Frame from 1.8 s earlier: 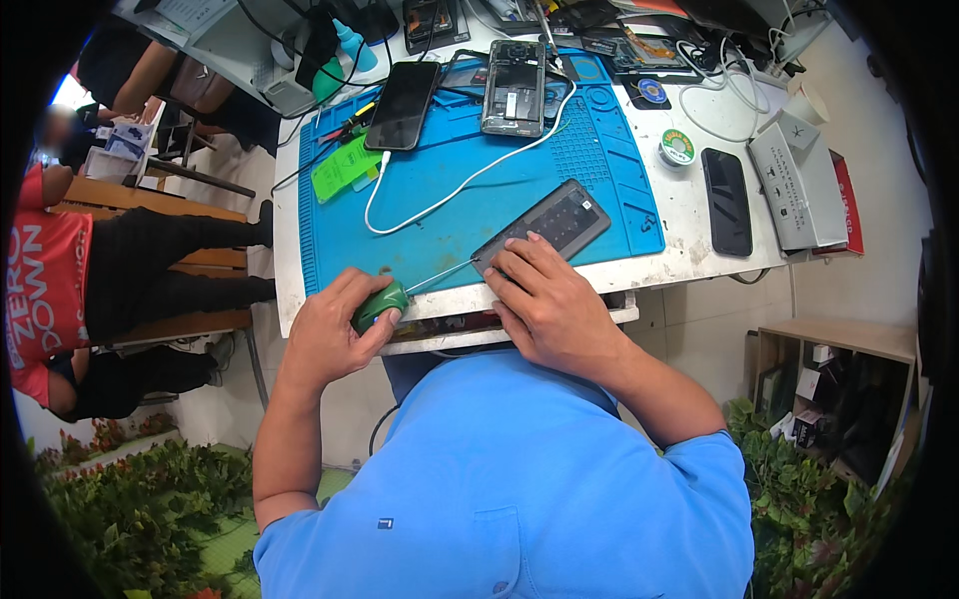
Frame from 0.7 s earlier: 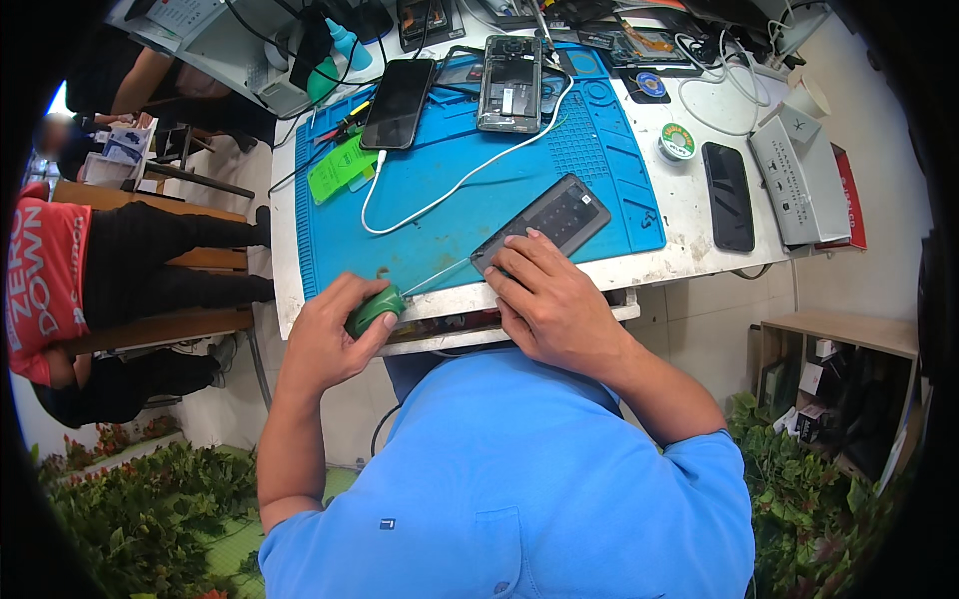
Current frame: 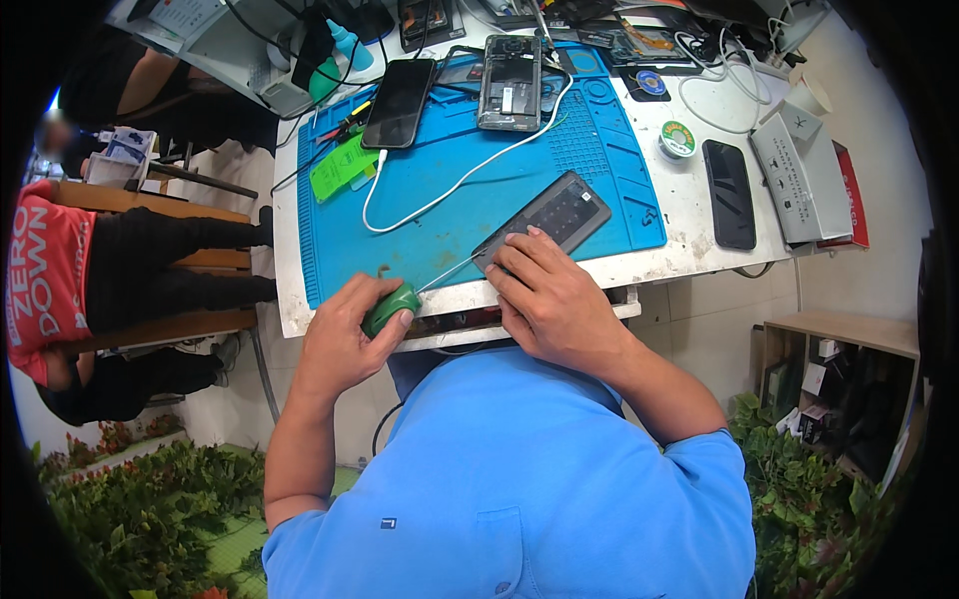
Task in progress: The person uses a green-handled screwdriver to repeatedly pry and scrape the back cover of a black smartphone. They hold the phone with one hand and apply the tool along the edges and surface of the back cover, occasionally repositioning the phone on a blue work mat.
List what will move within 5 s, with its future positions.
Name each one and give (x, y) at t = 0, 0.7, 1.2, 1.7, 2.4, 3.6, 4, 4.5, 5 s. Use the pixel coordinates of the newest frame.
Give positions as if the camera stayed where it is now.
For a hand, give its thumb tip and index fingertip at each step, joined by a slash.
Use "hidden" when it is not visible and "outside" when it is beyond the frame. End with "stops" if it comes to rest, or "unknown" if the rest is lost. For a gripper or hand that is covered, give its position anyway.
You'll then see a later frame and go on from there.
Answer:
green-handled screwdriver tool: (397, 305) (399, 308) (404, 305) (400, 308) (401, 295) (414, 361) (374, 303) (382, 294) (400, 293)
left hand: (406, 314)/(397, 286) (408, 320)/(398, 292) (415, 314)/(404, 289) (409, 319)/(398, 294) (412, 306)/(401, 279) (409, 386)/(423, 340) (378, 320)/(373, 288) (390, 310)/(382, 279) (411, 304)/(401, 274)
right hand: (506, 302)/(494, 269) (513, 307)/(496, 272) (513, 306)/(496, 273) (512, 305)/(496, 271) (513, 303)/(497, 269) (541, 376)/(547, 372) (642, 242)/(647, 233) (646, 239)/(648, 224) (504, 299)/(495, 274)

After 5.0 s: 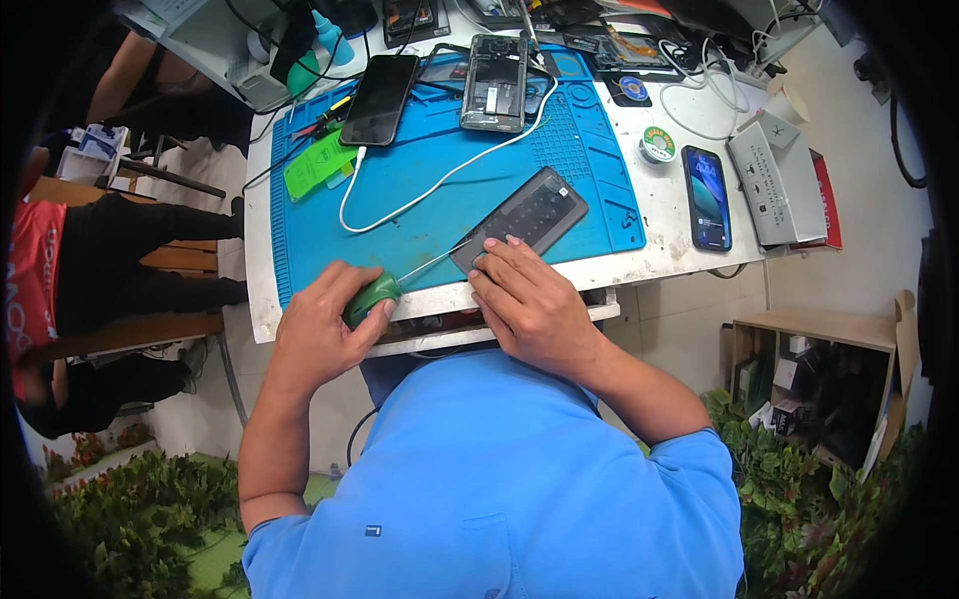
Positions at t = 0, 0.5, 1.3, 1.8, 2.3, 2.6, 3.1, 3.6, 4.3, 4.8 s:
green-handled screwdriver tool: (378, 295) (375, 285) (368, 306) (381, 292) (383, 301) (382, 280) (386, 291) (380, 284) (425, 264) (393, 226)
left hand: (389, 306)/(378, 276) (377, 299)/(368, 271) (378, 316)/(367, 289) (390, 304)/(380, 277) (393, 311)/(381, 283) (394, 293)/(379, 267) (399, 304)/(385, 278) (396, 297)/(379, 263) (425, 286)/(435, 227) (420, 249)/(403, 243)

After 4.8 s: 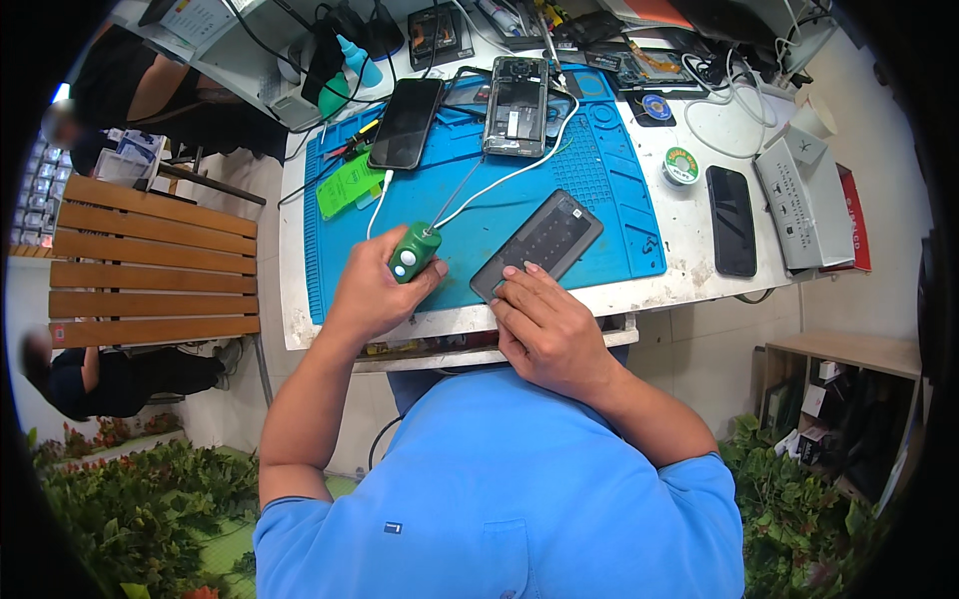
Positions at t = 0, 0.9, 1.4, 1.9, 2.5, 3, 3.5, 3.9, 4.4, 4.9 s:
green-handled screwdriver tool: (418, 247) (402, 301) (408, 313) (412, 305) (399, 308) (416, 343) (413, 383) (392, 349) (370, 353) (376, 308)
left hand: (444, 270)/(428, 263) (409, 313)/(398, 289) (419, 325)/(404, 300) (420, 319)/(402, 299) (408, 319)/(394, 297) (419, 368)/(420, 331) (405, 401)/(415, 366) (384, 372)/(385, 338) (367, 372)/(367, 337) (384, 326)/(373, 298)
right hand: (508, 321)/(497, 306) (511, 325)/(502, 293) (493, 332)/(492, 297) (490, 331)/(491, 297) (492, 330)/(494, 295) (535, 338)/(535, 325) (564, 387)/(568, 389) (673, 283)/(685, 283) (664, 257)/(655, 237) (610, 282)/(630, 267)

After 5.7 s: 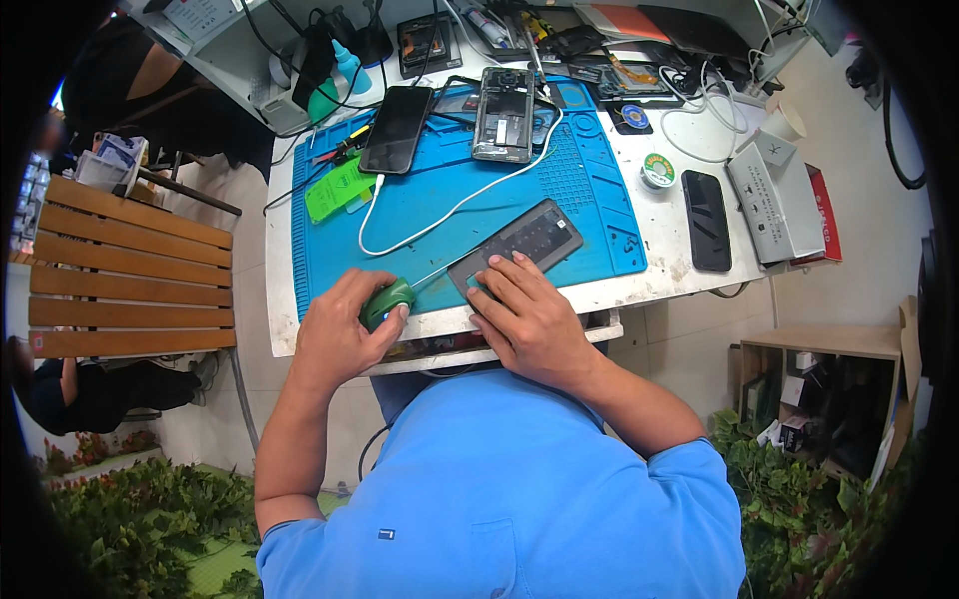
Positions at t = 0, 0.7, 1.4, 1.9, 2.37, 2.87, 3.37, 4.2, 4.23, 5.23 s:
green-handled screwdriver tool: (393, 298) (392, 297) (398, 288) (413, 277) (400, 288) (404, 288) (407, 284) (410, 272) (411, 275) (407, 370)
left hand: (399, 310)/(390, 285) (400, 309)/(389, 282) (409, 300)/(398, 273) (421, 288)/(411, 262) (410, 300)/(399, 273) (412, 298)/(399, 274) (416, 292)/(403, 269) (421, 284)/(409, 260) (422, 285)/(411, 262) (399, 386)/(410, 350)
right hand: (478, 322)/(474, 289) (478, 322)/(474, 289) (477, 321)/(473, 289) (477, 321)/(472, 289) (477, 322)/(472, 289) (478, 322)/(473, 290) (477, 321)/(473, 289) (477, 324)/(471, 293) (477, 323)/(470, 294) (546, 388)/(552, 390)

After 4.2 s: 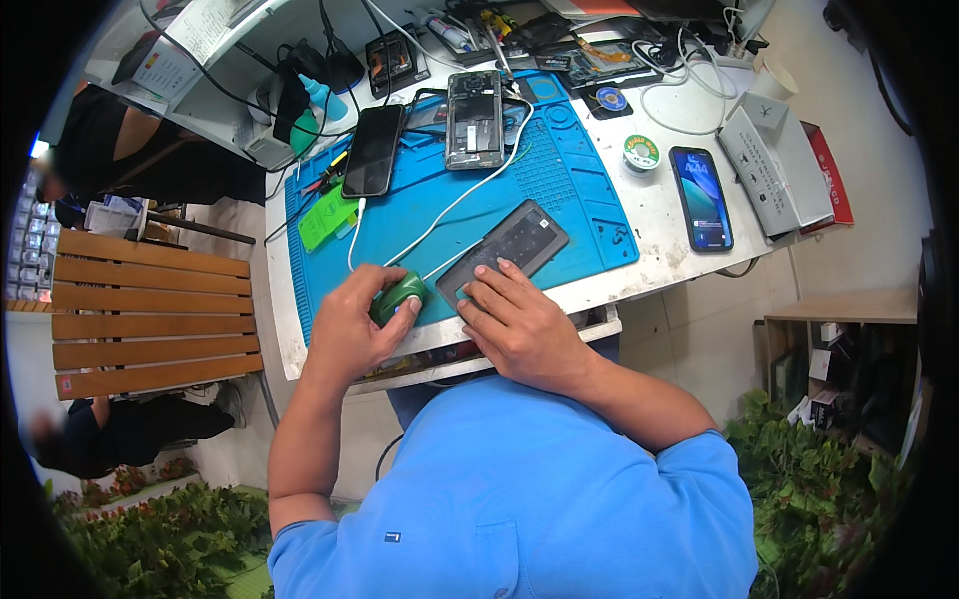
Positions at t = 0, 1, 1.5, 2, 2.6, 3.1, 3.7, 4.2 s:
green-handled screwdriver tool: (403, 292) (404, 384) (374, 318) (386, 300) (393, 297) (399, 291) (411, 280) (415, 274)
left hand: (414, 301)/(402, 279) (397, 401)/(406, 365) (379, 337)/(370, 308) (397, 311)/(384, 288) (404, 311)/(390, 288) (409, 302)/(396, 277) (421, 292)/(407, 267) (427, 285)/(412, 261)
right hand: (474, 332)/(463, 304) (542, 393)/(546, 395) (631, 244)/(620, 224) (513, 325)/(509, 279) (475, 334)/(472, 292) stops

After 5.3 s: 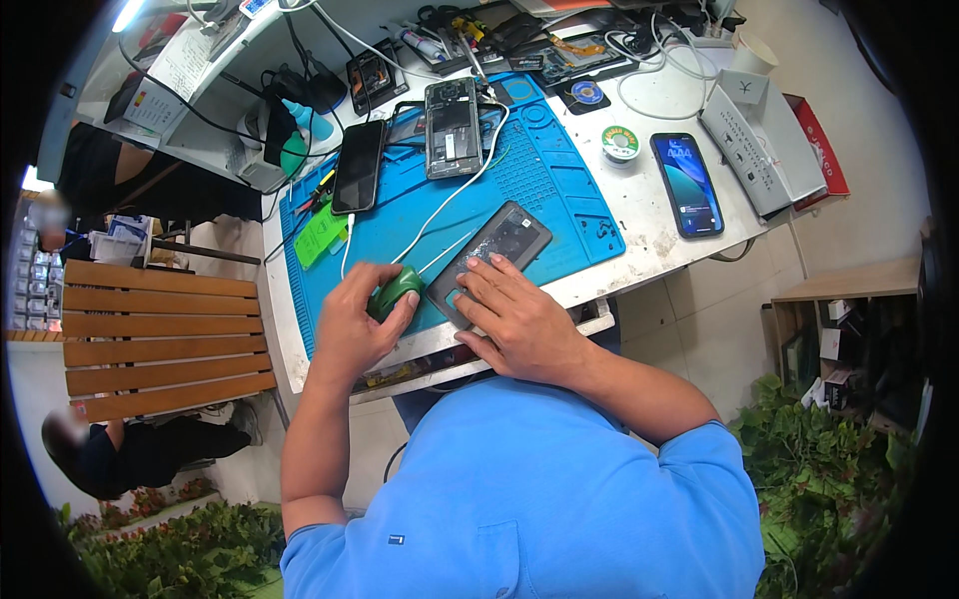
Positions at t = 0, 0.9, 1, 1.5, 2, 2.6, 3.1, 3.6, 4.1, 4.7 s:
green-handled screwdriver tool: (402, 286) (403, 290) (407, 282) (427, 259) (401, 294) (399, 288) (396, 291) (423, 256) stops
left hand: (414, 296)/(399, 272) (414, 301)/(397, 280) (418, 290)/(402, 268) (436, 270)/(421, 248) (413, 305)/(398, 283) (411, 296)/(396, 274) (408, 302)/(391, 281) (434, 267)/(419, 244) stops

